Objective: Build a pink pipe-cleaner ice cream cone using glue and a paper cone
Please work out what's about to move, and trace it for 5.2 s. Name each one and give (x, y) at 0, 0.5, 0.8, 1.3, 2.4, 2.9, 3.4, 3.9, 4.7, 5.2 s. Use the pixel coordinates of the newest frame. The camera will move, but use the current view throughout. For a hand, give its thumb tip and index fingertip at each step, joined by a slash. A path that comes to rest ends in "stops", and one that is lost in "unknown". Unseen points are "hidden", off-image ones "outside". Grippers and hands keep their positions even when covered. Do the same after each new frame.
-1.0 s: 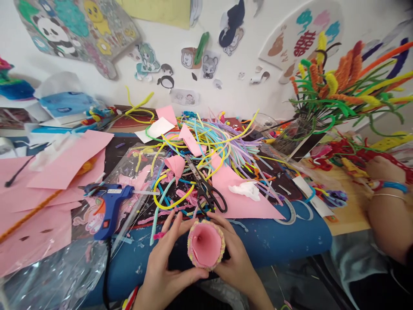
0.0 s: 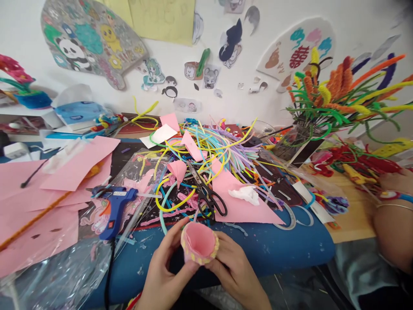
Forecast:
pink pipe-cleaner cone with yellow rim: (199, 244) (194, 244) (182, 236) (182, 235) (179, 238) (179, 239) (182, 240) (185, 241) (190, 249) (181, 254)
left hand: (197, 255)/(188, 219) (194, 256)/(185, 227) (173, 248)/(174, 223) (176, 242)/(175, 216) (167, 246)/(172, 227) (167, 249)/(170, 230) (174, 248)/(170, 225) (184, 251)/(174, 225) (194, 262)/(190, 236) (184, 261)/(181, 239)
right hand: (202, 263)/(193, 251) (240, 276)/(229, 261) (302, 243)/(286, 266) (211, 245)/(209, 248) (243, 217)/(237, 210) (242, 231)/(244, 220) (241, 228)/(238, 214) (238, 232)/(238, 210) (207, 264)/(206, 253) (222, 258)/(215, 260)

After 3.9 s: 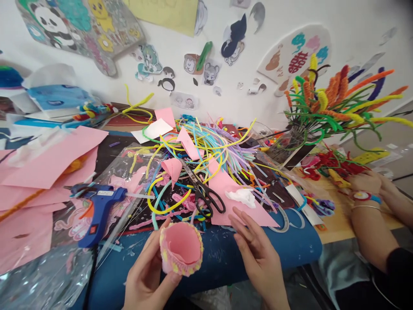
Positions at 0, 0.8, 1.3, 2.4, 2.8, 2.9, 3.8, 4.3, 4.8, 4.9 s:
pink pipe-cleaner cone with yellow rim: (181, 249) (186, 259) (177, 264) (184, 271) (189, 262) (188, 259) (205, 269) (210, 297) outside (215, 295)
left hand: (179, 260)/(168, 230) (192, 275)/(186, 243) (179, 271)/(176, 247) (187, 278)/(182, 249) (188, 269)/(183, 243) (185, 264)/(181, 241) (199, 297)/(192, 269) outside/(223, 308) outside/(213, 272) (207, 298)/(210, 266)
right hand: (236, 237)/(237, 214) (207, 276)/(205, 264) (224, 269)/(216, 273) (216, 278)/(209, 288) (243, 245)/(235, 258) (227, 257)/(223, 244) (213, 309)/(210, 240) outside/(214, 264) unknown

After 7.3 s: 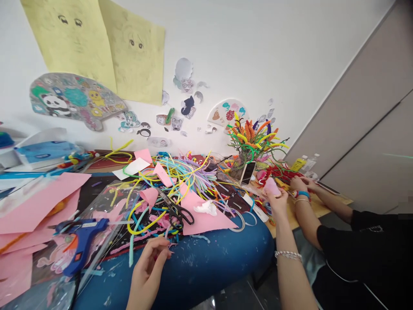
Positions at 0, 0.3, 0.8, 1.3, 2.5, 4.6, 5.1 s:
pink pipe-cleaner cone with yellow rim: (272, 189) (250, 206) (199, 246) (166, 248) hidden hidden (150, 253)
left hand: (166, 247)/(168, 244) (171, 249)/(174, 244) (191, 254)/(192, 233) (160, 234)/(171, 231) unknown
right hand: (272, 187)/(275, 185) (239, 211)/(263, 194) (189, 257)/(218, 224) (211, 246)/(212, 248) unknown

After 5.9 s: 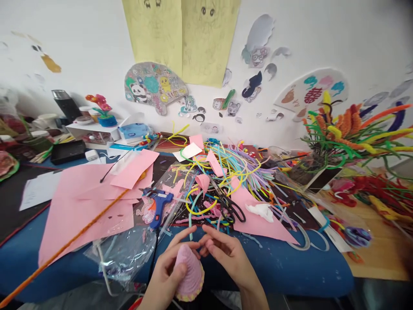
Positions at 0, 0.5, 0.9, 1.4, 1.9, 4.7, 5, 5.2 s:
pink pipe-cleaner cone with yellow rim: (188, 273) (191, 272) (190, 275) (188, 274) (172, 261) (133, 244) stops
blue hot glue gun: (159, 205) (159, 205) (159, 205) (159, 205) (159, 205) hidden (194, 240) (193, 241)
left hand: (187, 261)/(200, 248) (192, 261)/(204, 246) (194, 267)/(204, 252) (187, 261)/(203, 262) (162, 244)/(177, 241) (141, 242)/(137, 235) stops
right hand: (208, 243)/(202, 226) (206, 247)/(195, 241) (215, 238)/(203, 238) (204, 245)/(198, 242) (202, 217)/(200, 226) unknown

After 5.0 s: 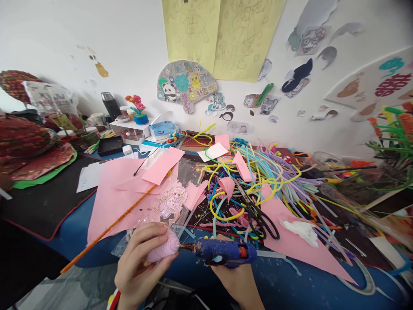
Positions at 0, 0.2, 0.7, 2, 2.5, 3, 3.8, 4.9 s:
pink pipe-cleaner cone with yellow rim: (163, 245) (162, 246) (73, 278) (216, 253) (222, 258) (222, 258) (222, 252) (260, 287)
blue hot glue gun: (223, 252) (222, 254) (181, 198) (170, 211) stops
left hand: (170, 244)/(168, 238) (169, 243)/(167, 238) (50, 274)/(61, 262) (230, 256)/(225, 242) (234, 258)/(232, 246) (233, 258)/(234, 247) (235, 254)/(227, 238) (237, 236)/(249, 239)
right hand: (208, 252)/(206, 247) (209, 252)/(207, 255) (184, 206)/(184, 204) (249, 243)/(250, 243) (255, 257)/(255, 252) (244, 254)/(244, 250) (254, 253)/(248, 233) outside/(258, 267)

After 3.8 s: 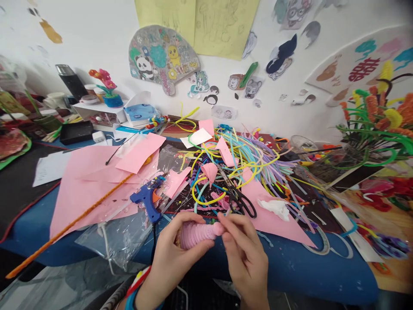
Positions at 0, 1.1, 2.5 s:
pink pipe-cleaner cone with yellow rim: (196, 235) (232, 263) (232, 263)
left hand: (210, 236)/(202, 221) (212, 218)/(224, 220) (216, 230)/(228, 225)
right hand: (228, 232)/(221, 213) (241, 294)/(233, 245) (241, 293)/(229, 245)

